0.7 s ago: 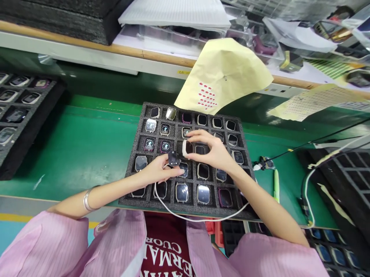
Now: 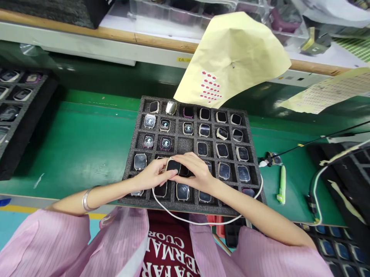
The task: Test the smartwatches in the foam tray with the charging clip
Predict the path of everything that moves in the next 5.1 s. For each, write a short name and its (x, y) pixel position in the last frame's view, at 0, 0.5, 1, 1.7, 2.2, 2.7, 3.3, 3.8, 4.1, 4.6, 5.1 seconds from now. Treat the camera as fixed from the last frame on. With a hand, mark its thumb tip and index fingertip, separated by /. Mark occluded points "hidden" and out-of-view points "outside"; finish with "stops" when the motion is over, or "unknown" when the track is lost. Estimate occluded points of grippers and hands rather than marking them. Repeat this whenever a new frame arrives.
black charging clip with white cable: (169, 169) (166, 170) (165, 169) (165, 169) (166, 169) (166, 168) (165, 169) (168, 162) (169, 163) (189, 166) (186, 170)
silver smartwatch: (173, 166) (169, 168) (169, 166) (168, 165) (169, 166) (170, 166) (169, 167) (183, 149) stops
silver smartwatch: (202, 148) (202, 148) (202, 148) (202, 148) (202, 148) (202, 148) (202, 148) (202, 148) (202, 148) (213, 151) (192, 168)
left hand: (180, 170)/(176, 169) (173, 173)/(170, 174) (175, 170)/(170, 173) (170, 166)/(172, 177) (174, 171)/(169, 173) (174, 173)/(171, 172) (173, 172)/(173, 170) (175, 173)/(177, 164) (176, 174)/(177, 164) (199, 183)/(195, 172) (200, 176)/(194, 172)
right hand: (171, 176)/(171, 158) (167, 178)/(168, 160) (168, 178)/(167, 158) (174, 167)/(167, 158) (171, 181)/(165, 156) (169, 173)/(167, 157) (170, 173)/(166, 157) (179, 157)/(179, 144) (195, 152)/(195, 141) (204, 158)/(208, 149) (189, 175)/(187, 161)

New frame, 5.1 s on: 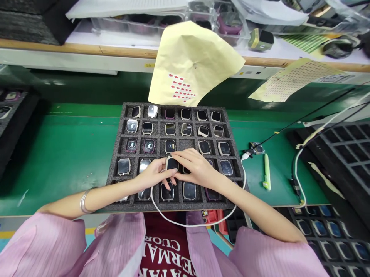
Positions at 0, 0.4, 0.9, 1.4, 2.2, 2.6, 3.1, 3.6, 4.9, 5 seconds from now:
black charging clip with white cable: (169, 167) (168, 168) (169, 168) (168, 171) (168, 171) (169, 172) (173, 167) (191, 170) stops
silver smartwatch: (172, 164) (171, 166) (173, 165) (171, 168) (172, 170) (172, 170) (189, 146) (189, 149) stops
silver smartwatch: (204, 147) (204, 147) (204, 147) (204, 147) (204, 147) (204, 147) (205, 147) (207, 147) (191, 169) (192, 169)
left hand: (181, 170)/(178, 168) (179, 171)/(174, 173) (179, 171)/(172, 173) (177, 173)/(172, 175) (178, 175)/(174, 174) (178, 175)/(176, 172) (180, 178)/(180, 168) (198, 184)/(193, 178) (203, 175)/(196, 174) (203, 174)/(196, 174)
right hand: (173, 171)/(170, 158) (171, 176)/(170, 159) (171, 174)/(169, 158) (170, 180)/(169, 159) (171, 178)/(170, 162) (172, 177)/(169, 162) (189, 153)/(188, 140) (207, 154)/(203, 142) (191, 179)/(192, 164) (191, 178)/(192, 164)

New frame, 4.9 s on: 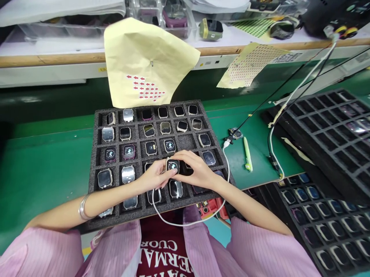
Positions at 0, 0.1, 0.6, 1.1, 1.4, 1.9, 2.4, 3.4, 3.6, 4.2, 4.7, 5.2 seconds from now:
black charging clip with white cable: (169, 168) (170, 168) (173, 168) (175, 168) (176, 168) (173, 171) (170, 171) (170, 173) (171, 173) (169, 174) (173, 182) (172, 173)
silver smartwatch: (173, 165) (173, 166) (177, 165) (187, 142) stops
silver smartwatch: (205, 140) (205, 140) (205, 140) (206, 140) (206, 140) (174, 167) (172, 167) (173, 169) (174, 170) (171, 171) (175, 179) (175, 171)
right hand: (173, 175)/(171, 161) (173, 175)/(171, 160) (178, 171)/(175, 156) (204, 146)/(202, 137) (205, 148)/(207, 139) (175, 177)/(174, 165) (173, 177)/(172, 161) (173, 179)/(172, 163) (174, 180)/(173, 164) (177, 185)/(173, 164) (182, 190)/(176, 173) (176, 181)/(173, 162)

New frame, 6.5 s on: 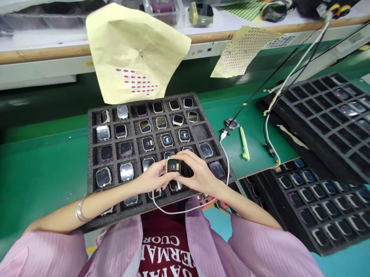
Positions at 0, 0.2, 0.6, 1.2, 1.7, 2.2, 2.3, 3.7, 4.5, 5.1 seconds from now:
black charging clip with white cable: (170, 168) (169, 168) (171, 177) (171, 171) (169, 167) (168, 168) (167, 168) (158, 160) (165, 156) (164, 165)
silver smartwatch: (173, 165) (172, 166) (173, 175) (174, 169) (175, 166) (171, 166) (170, 165) (172, 175) (179, 170) (169, 163)
left hand: (179, 173)/(177, 170) (178, 172)/(176, 173) (178, 183)/(176, 183) (179, 179)/(177, 175) (180, 180)/(181, 165) (178, 171)/(175, 168) (178, 172)/(176, 168) (175, 179)/(164, 161) (176, 179)/(172, 158) (178, 177)/(178, 162)
right hand: (172, 173)/(171, 160) (175, 177)/(170, 160) (180, 182)/(174, 167) (179, 185)/(171, 161) (177, 173)/(173, 156) (173, 171)/(167, 159) (173, 171)/(167, 158) (175, 188)/(169, 165) (190, 164)/(174, 168) (173, 169)/(165, 156)

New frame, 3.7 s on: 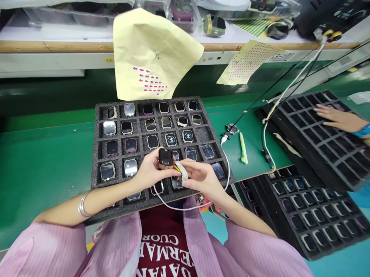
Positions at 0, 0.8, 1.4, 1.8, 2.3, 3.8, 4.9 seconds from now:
black charging clip with white cable: (165, 157) (173, 154) (170, 162) (168, 162) (171, 166) (175, 162) (171, 174)
silver smartwatch: (181, 172) (184, 167) (175, 162) (173, 161) (175, 165) (204, 136) (203, 133)
silver smartwatch: (208, 152) (208, 152) (208, 152) (208, 152) (208, 152) (208, 152) (176, 172)
left hand: (182, 176)/(171, 159) (183, 176)/(178, 157) (184, 174)/(183, 161) (181, 163)/(180, 159) (181, 167)/(180, 164) (184, 173)/(179, 167) (183, 183)/(181, 173)
right hand: (182, 185)/(177, 163) (198, 162)/(181, 166) (178, 167)/(172, 154) (175, 166)/(169, 153) (176, 171)/(172, 155) (211, 147)/(206, 139) (175, 179)/(172, 165)

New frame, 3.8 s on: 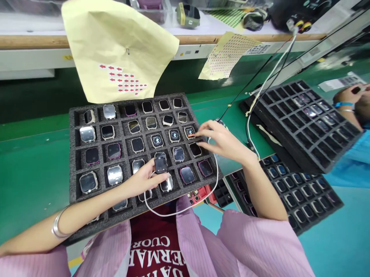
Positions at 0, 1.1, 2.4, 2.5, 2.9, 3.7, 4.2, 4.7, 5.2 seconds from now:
black charging clip with white cable: (161, 163) (156, 176) (154, 168) (154, 169) (156, 174) (147, 175) (146, 173) (145, 176) (144, 177)
silver smartwatch: (195, 149) (162, 174) (164, 164) (187, 150) (188, 149) (189, 146) stops
silver smartwatch: (179, 154) (179, 154) (179, 154) (179, 154) (179, 154) (155, 172) (152, 170) (150, 173) (149, 174)
left hand: (169, 175)/(166, 168) (169, 185)/(167, 174) (163, 179)/(163, 170) (164, 181)/(163, 173) (166, 187)/(164, 179) (160, 187)/(160, 175) (157, 176)/(157, 173) (154, 176)/(156, 173) (154, 178)/(154, 178)
right hand: (197, 144)/(191, 136) (161, 181)/(157, 168) (166, 173)/(164, 154) (182, 160)/(182, 144) (185, 159)/(183, 148) (155, 182)/(146, 166) (153, 178)/(145, 164) (149, 181)/(144, 167) (149, 184)/(144, 166)

